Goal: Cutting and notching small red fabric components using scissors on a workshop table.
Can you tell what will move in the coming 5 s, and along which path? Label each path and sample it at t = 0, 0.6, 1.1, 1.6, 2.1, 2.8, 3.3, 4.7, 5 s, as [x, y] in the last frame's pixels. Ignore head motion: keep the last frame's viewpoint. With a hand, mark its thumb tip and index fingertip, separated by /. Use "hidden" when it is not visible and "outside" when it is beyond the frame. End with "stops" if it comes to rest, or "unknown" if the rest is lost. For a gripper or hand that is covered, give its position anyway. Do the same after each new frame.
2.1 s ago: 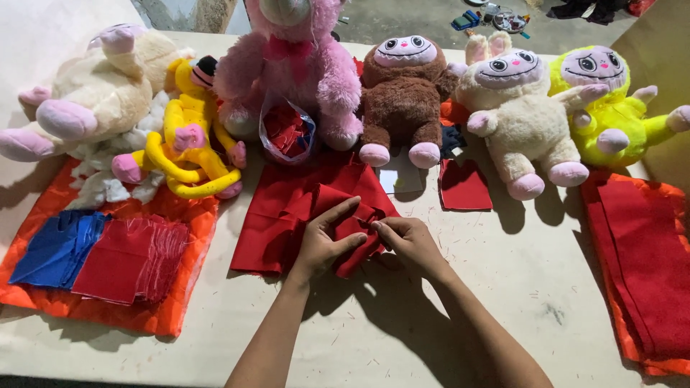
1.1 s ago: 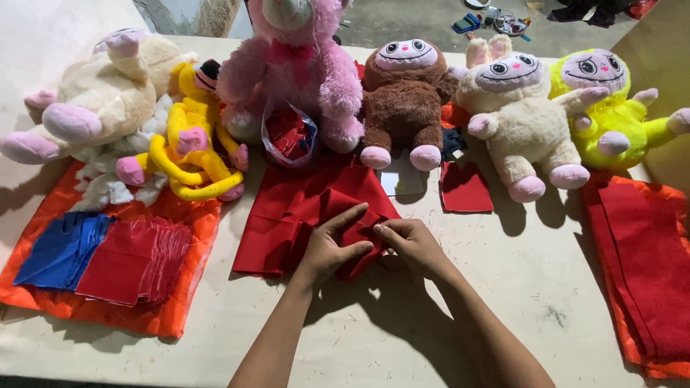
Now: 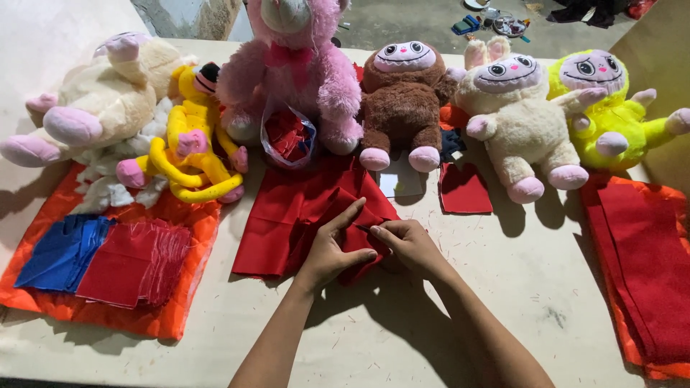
thread snips: hidden hidden hidden [375, 234] [402, 213] [411, 219] [401, 221] [422, 221] hidden
small notched red fabric panel: [359, 241] [360, 244] [362, 245] [353, 242] [361, 235] [370, 251] [336, 242] [370, 252] [368, 251]
left hand: [378, 257]/[365, 198] [382, 262]/[370, 199] [381, 264]/[370, 198] [363, 235]/[339, 185] [341, 212]/[344, 208] [360, 229]/[361, 224] [307, 232]/[309, 230] [369, 252]/[371, 223] [363, 247]/[369, 223]
right hand: [376, 229]/[370, 239] [373, 231]/[378, 248] [372, 231]/[383, 249] [370, 253]/[371, 248] [385, 227]/[386, 222] [398, 235]/[396, 231] [387, 239]/[383, 219] [403, 220]/[400, 207] [420, 218]/[407, 242]

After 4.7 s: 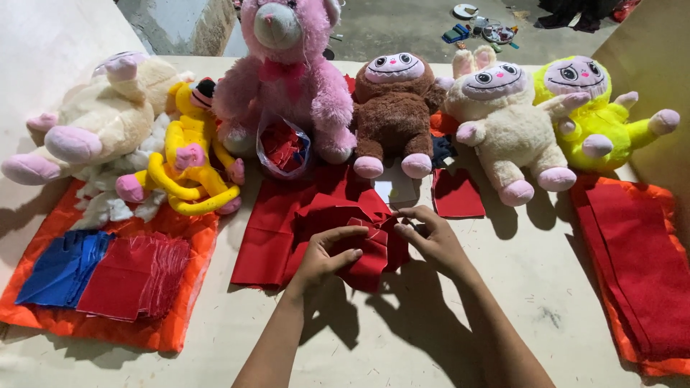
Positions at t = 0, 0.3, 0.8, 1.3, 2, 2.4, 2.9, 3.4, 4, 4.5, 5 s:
left hand: [364, 257]/[366, 229] [359, 253]/[364, 229] [361, 259]/[373, 240] [362, 260]/[375, 241] [371, 248]/[371, 237] [370, 249]/[370, 239] [365, 248]/[366, 237] [368, 251]/[371, 239] stops
right hand: [397, 224]/[393, 212] [414, 222]/[402, 246] [396, 229]/[402, 256] [388, 229]/[394, 256] [381, 233]/[387, 259] [381, 232]/[382, 258] stops

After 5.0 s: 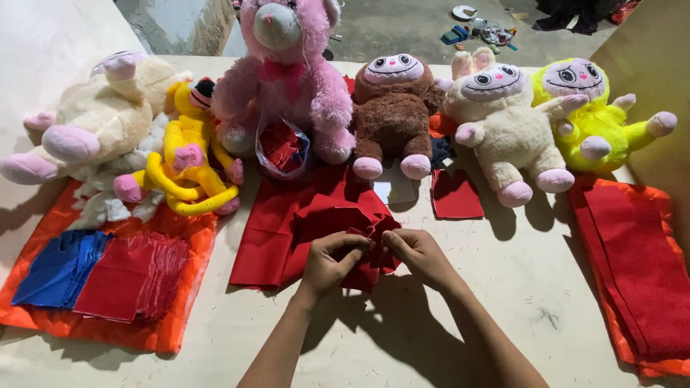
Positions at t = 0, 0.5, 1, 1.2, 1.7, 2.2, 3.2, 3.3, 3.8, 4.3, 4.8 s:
thread snips: hidden [411, 227] [406, 229] [397, 234] [404, 220] [401, 223] [397, 234] [396, 232] [398, 230] [379, 246] [379, 246]
large red fabric sheet: [302, 219] [296, 222] [282, 222] [287, 222] [297, 218] [295, 218] [304, 208] stops
small notched red fabric panel: [363, 269] [361, 265] [357, 257] [372, 267] [375, 261] [365, 265] [357, 263] stops
red fabric scrap: hidden hidden hidden hidden hidden hidden [302, 185] [286, 155] hidden hidden hidden
left hand: [365, 250]/[372, 239] [369, 246]/[370, 221] [381, 256]/[367, 216] [391, 272]/[390, 233] [379, 250]/[379, 232] [375, 243]/[370, 243] [309, 184]/[308, 173] [286, 156]/[278, 143] [282, 146]/[278, 147] [366, 218]/[371, 209] [353, 212]/[357, 205]
right hand: [384, 232]/[384, 256] [404, 231]/[400, 220] [397, 240]/[398, 246] [388, 252]/[398, 256] [373, 236]/[381, 228] [383, 234]/[383, 217] [392, 235]/[381, 220] [393, 234]/[382, 221] [386, 228]/[380, 219] [400, 213]/[399, 210] [457, 204]/[457, 200]

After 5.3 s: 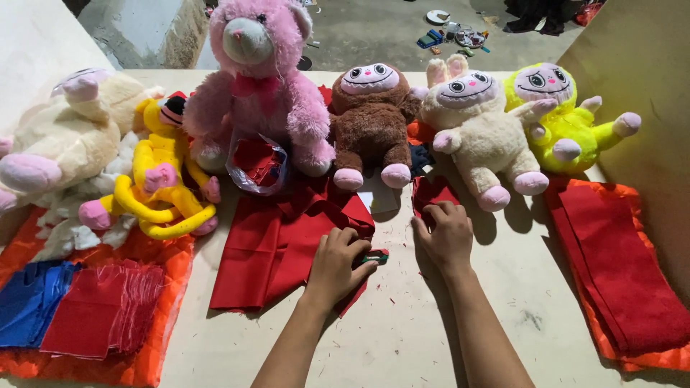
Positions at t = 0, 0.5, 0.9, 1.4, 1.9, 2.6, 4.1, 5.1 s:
thread snips: [373, 257] [314, 224] [300, 226] [302, 228] [303, 231] [305, 230] [354, 245] [353, 245]
left hand: [375, 266]/[368, 250] [319, 220]/[314, 218] [300, 217]/[294, 216] [304, 217]/[299, 216] [308, 219]/[302, 218] [311, 221]/[305, 220] [345, 264]/[352, 244] [345, 263]/[351, 244]
right hand: [415, 219]/[425, 211] [416, 215]/[426, 211] [416, 215]/[427, 214] [428, 213]/[431, 211] [437, 214]/[430, 208] [418, 216]/[426, 210] [432, 208]/[432, 208] [436, 204]/[440, 210]

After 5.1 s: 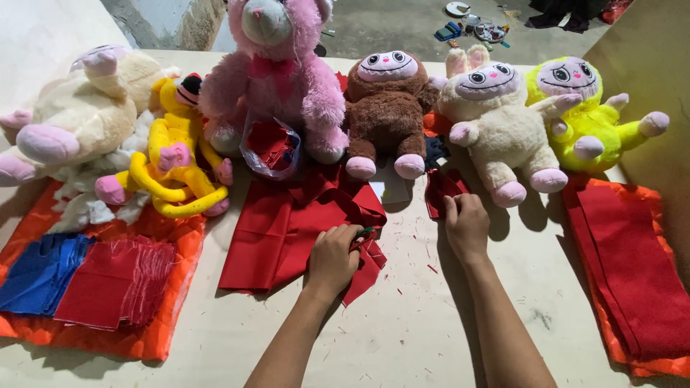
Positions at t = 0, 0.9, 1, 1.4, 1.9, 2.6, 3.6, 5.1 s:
thread snips: [362, 234] [360, 232] [360, 232] [361, 232] [361, 233] [360, 234] [323, 221] [298, 229]
left hand: [353, 251]/[360, 232] [350, 250]/[361, 230] [350, 250]/[360, 230] [351, 249]/[360, 230] [351, 250]/[361, 231] [352, 249]/[361, 231] [335, 218]/[339, 211] [302, 208]/[306, 200]
right hand: [448, 197]/[452, 204] [453, 197]/[452, 198] [454, 196]/[450, 198] [457, 200]/[452, 198] [454, 210]/[444, 201] [452, 210]/[441, 211] [451, 207]/[451, 195] [446, 201]/[446, 204]

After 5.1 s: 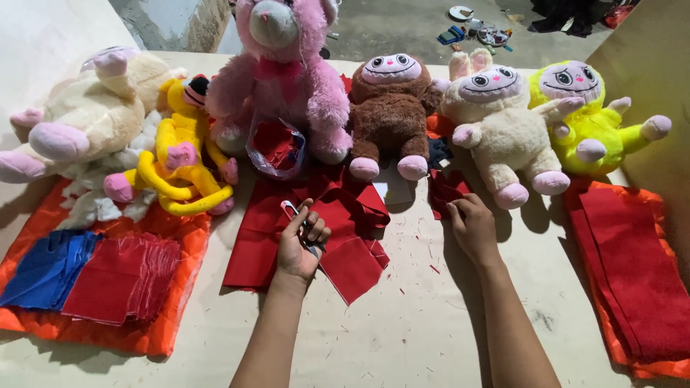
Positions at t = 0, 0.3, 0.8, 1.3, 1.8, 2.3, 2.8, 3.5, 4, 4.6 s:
thread snips: [302, 228] [302, 228] [302, 228] [304, 227] [306, 228] [306, 228] [307, 228] [319, 225] [364, 243] [432, 216]
small notched red fabric panel: [353, 268] [353, 268] [353, 268] [353, 268] [353, 268] [353, 268] [353, 268] [353, 268] [353, 268] [375, 283]
left hand: [306, 208]/[311, 200] [306, 208]/[310, 199] [306, 208]/[310, 200] [309, 209]/[314, 200] [312, 210]/[315, 203] [314, 210]/[317, 203] [315, 210]/[317, 203] [317, 206]/[333, 201] [357, 226]/[386, 217] [377, 258]/[369, 227]
right hand: [449, 202]/[449, 205] [455, 202]/[450, 205] [451, 210]/[460, 197] [438, 216]/[441, 207] [450, 208]/[450, 196] [446, 205]/[449, 197] [473, 198]/[467, 190] [440, 212]/[437, 196] [371, 256]/[362, 255] [424, 224]/[428, 224]

